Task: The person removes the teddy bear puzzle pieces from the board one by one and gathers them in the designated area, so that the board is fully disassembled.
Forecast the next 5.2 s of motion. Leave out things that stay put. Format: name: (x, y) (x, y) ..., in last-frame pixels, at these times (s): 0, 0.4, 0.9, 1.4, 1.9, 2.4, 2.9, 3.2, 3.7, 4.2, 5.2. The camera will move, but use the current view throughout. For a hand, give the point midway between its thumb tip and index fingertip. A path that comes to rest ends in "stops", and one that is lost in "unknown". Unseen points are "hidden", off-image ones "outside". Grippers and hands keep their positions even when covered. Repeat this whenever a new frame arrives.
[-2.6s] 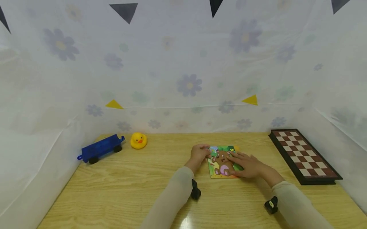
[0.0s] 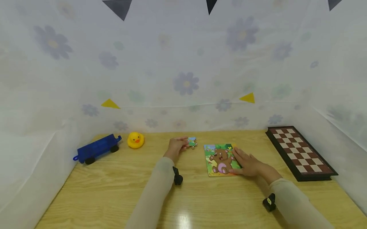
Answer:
left hand: (190, 139) (190, 140) (189, 139) (190, 139) (198, 140) (212, 145) (213, 147) (215, 148) stops

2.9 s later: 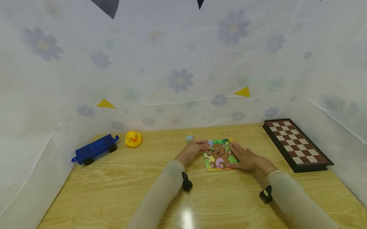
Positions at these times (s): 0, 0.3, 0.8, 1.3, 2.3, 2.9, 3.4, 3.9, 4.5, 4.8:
brown and green bear-head puzzle piece: (217, 143) (217, 143) (217, 143) (217, 143) (218, 144) (218, 144) (218, 144) (218, 144) (217, 143) (210, 142)

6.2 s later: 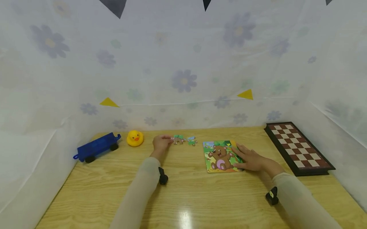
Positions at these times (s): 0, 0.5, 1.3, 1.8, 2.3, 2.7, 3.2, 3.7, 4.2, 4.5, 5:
left hand: (174, 139) (172, 137) (182, 135) (202, 140) (216, 145) (223, 145) (226, 145) (227, 145) (228, 144) (228, 144) (231, 145)

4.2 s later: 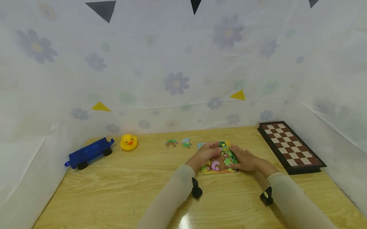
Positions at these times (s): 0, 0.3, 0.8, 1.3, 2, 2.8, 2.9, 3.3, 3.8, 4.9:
green and yellow corner puzzle piece: (224, 146) (224, 146) (225, 146) (226, 146) (225, 146) (201, 148) (195, 147) (173, 145) (159, 147) (157, 147)
left hand: (222, 145) (222, 145) (225, 146) (225, 147) (224, 146) (198, 147) (193, 146) (170, 145) (157, 147) (157, 145)

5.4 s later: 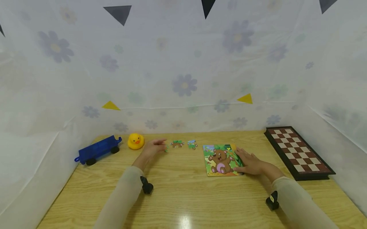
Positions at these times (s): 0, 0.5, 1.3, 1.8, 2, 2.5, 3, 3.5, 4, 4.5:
left hand: (168, 142) (179, 142) (205, 149) (210, 155) (212, 156) (213, 158) stops

